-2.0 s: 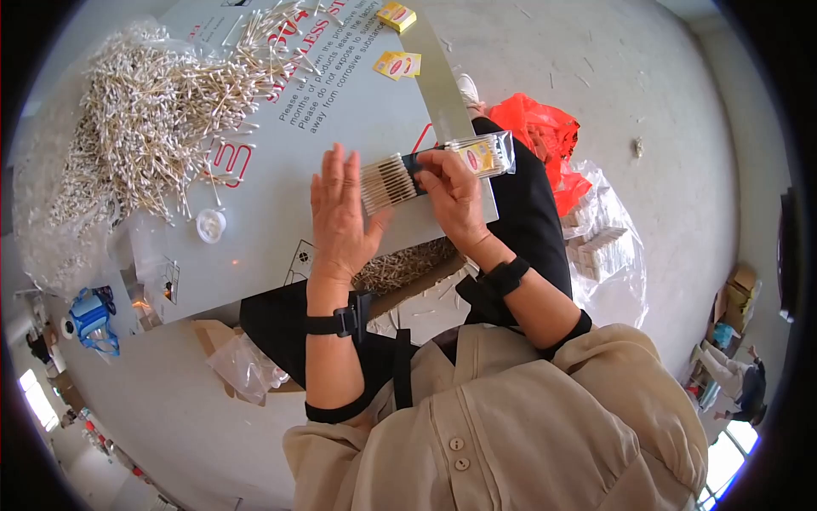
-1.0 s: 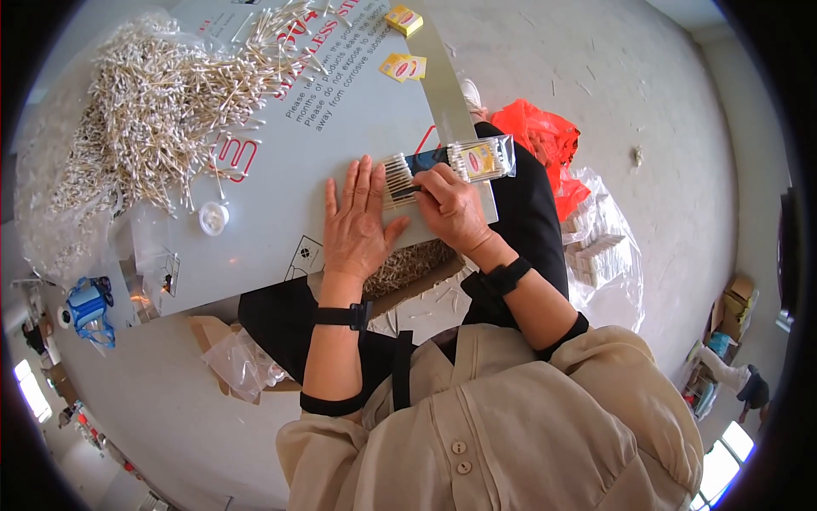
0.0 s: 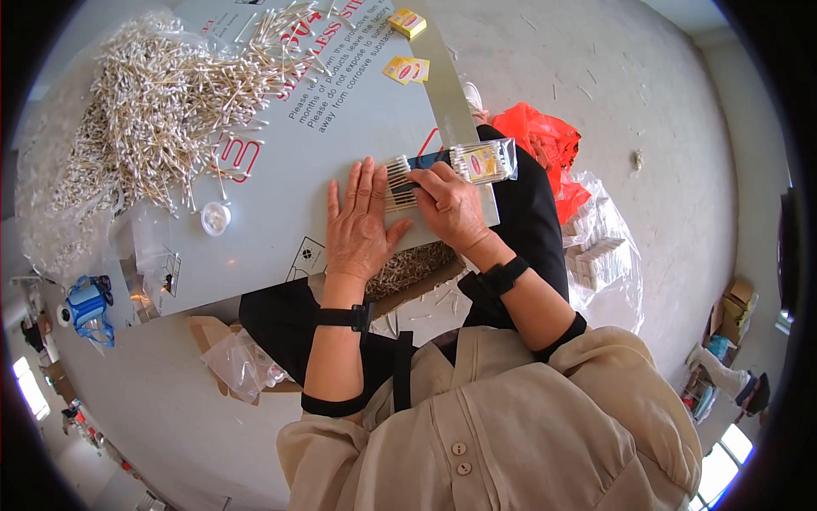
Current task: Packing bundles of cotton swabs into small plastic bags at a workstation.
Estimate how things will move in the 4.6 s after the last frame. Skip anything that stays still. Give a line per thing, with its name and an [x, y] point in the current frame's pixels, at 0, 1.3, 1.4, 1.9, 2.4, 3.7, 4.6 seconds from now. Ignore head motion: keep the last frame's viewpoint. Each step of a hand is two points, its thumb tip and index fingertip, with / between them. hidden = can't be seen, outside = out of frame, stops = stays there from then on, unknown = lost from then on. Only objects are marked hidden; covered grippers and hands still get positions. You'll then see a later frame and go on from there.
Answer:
right hand: [420, 189]/[413, 178] [408, 163]/[415, 166] [408, 163]/[417, 166] [409, 164]/[408, 160] [407, 156]/[408, 156] [415, 208]/[399, 173] [435, 212]/[426, 170]

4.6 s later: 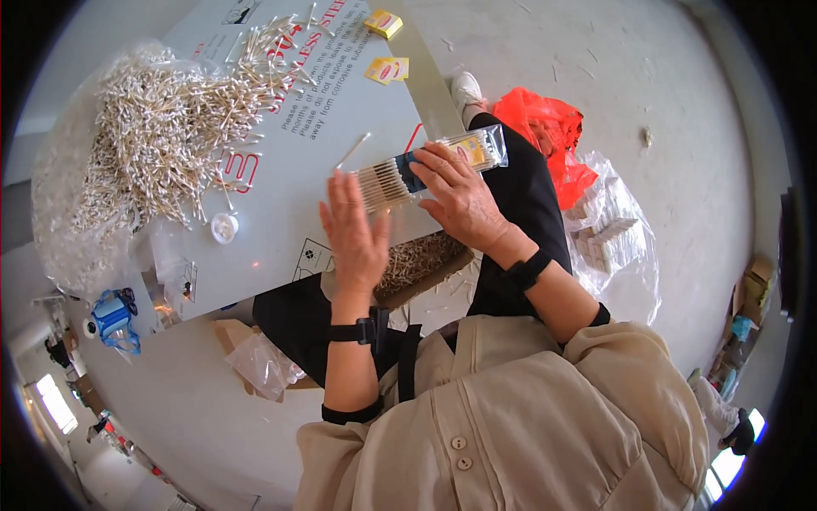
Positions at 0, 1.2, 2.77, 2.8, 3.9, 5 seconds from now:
row of wooden cotton swabs: [380, 184] [391, 183] [438, 164] [440, 162] [465, 153] [465, 153]
left hand: [395, 216]/[356, 174] [405, 203]/[371, 164] [450, 185]/[421, 144] [448, 181]/[416, 141] [373, 166]/[365, 142] [252, 175]/[239, 174]
right hand: [430, 204]/[416, 165] [406, 195]/[387, 164] [458, 169]/[454, 130] [463, 163]/[462, 125] [491, 136]/[485, 120] [384, 181]/[384, 175]

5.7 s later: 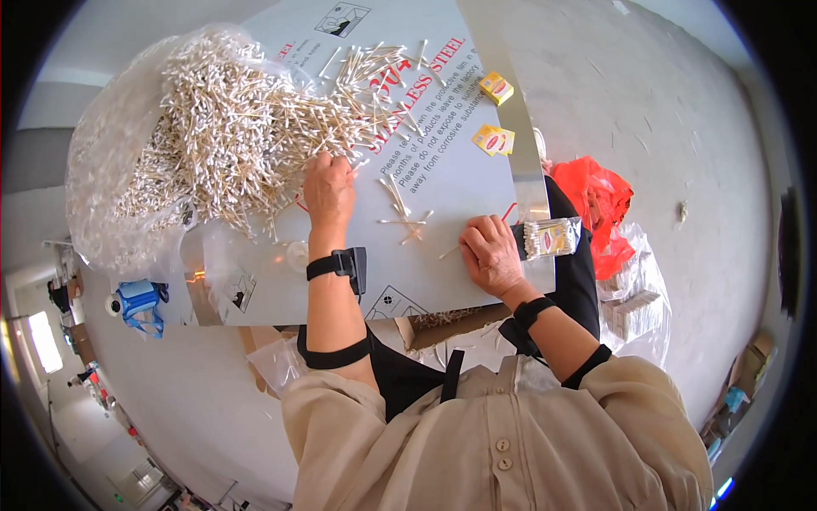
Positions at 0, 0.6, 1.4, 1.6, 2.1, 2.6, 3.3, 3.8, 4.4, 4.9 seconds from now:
bunch of wooden cotton swabs: [402, 208] [438, 222] [426, 213] [426, 213] [432, 208] [440, 222] [442, 233] [451, 224] [452, 234] [456, 241]
left hand: [352, 175]/[348, 171] [422, 227]/[416, 224] [410, 253]/[403, 258] [415, 289]/[408, 293] [429, 226]/[422, 227] [415, 208]/[418, 199] [422, 256]/[423, 250] [458, 241]/[428, 202] [417, 229]/[390, 201] [424, 235]/[413, 208]
right hand: [468, 246]/[468, 240] [465, 245]/[465, 240] [466, 242]/[467, 238] [465, 242]/[465, 237] [464, 244]/[464, 239] [463, 245]/[464, 241] [463, 244]/[465, 241] [474, 239]/[472, 231] [474, 208]/[470, 188] [472, 238]/[472, 214]

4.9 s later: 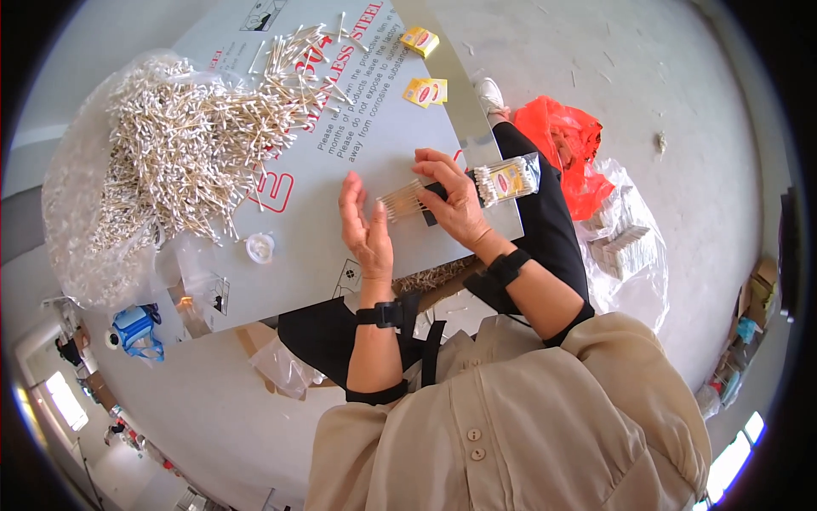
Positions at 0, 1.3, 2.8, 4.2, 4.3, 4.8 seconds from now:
small bunch of cotton swabs: hidden hidden [346, 152] [370, 177] [369, 178] [394, 188]
left hand: [370, 203]/[356, 179] [404, 208]/[386, 185] [333, 132]/[308, 147] [350, 181]/[344, 181] [353, 183]/[344, 183] [358, 196]/[344, 177]
right hand: [423, 196]/[417, 172] [431, 196]/[430, 185] [428, 194]/[429, 184] [423, 192]/[426, 184] [425, 191]/[426, 183] [434, 176]/[431, 165]

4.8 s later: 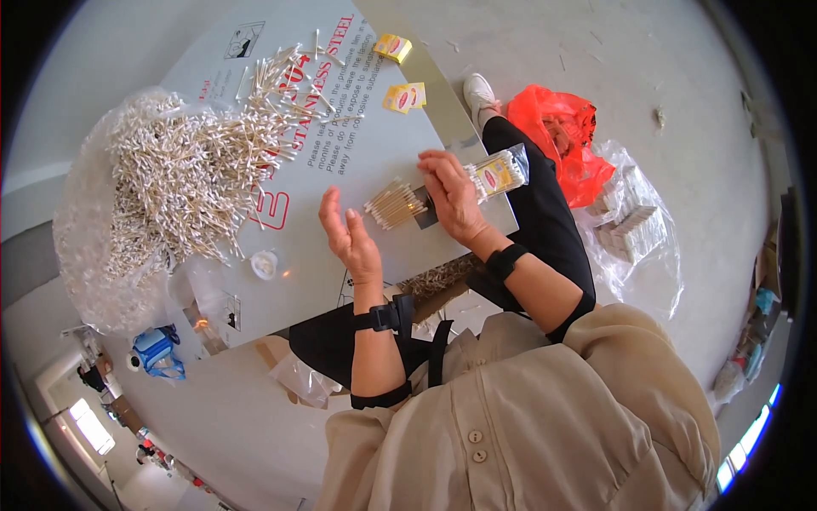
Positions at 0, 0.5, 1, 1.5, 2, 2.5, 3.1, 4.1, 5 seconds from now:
bunch of wooden cotton swabs: [394, 206] [398, 203] [401, 199] [405, 203] [406, 206] [414, 204] stops
left hand: [352, 205]/[337, 188] [350, 198]/[341, 175] [382, 204]/[379, 200] [379, 198]/[373, 188] [371, 196]/[359, 168] [390, 202]/[388, 199] [388, 200]/[387, 200] [387, 251]/[380, 252] [398, 203]/[396, 184]
right hand: [424, 178]/[420, 167] [415, 172]/[406, 155] [416, 174]/[408, 163] [424, 173]/[413, 161] [421, 183]/[412, 164] [435, 184]/[435, 175] [434, 183]/[433, 176] [431, 185]/[431, 177] [422, 175]/[410, 159]

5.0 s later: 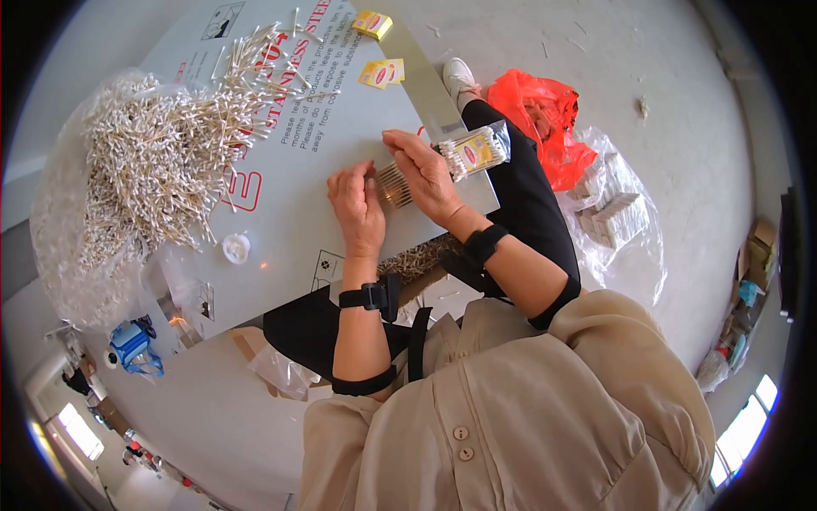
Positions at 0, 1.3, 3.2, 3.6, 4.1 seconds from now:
left hand: [372, 183]/[370, 164] [372, 197]/[330, 170] unknown
right hand: [397, 154]/[384, 138] [408, 158]/[397, 141] [419, 194]/[414, 184] [417, 191]/[410, 177] [414, 188]/[405, 169]

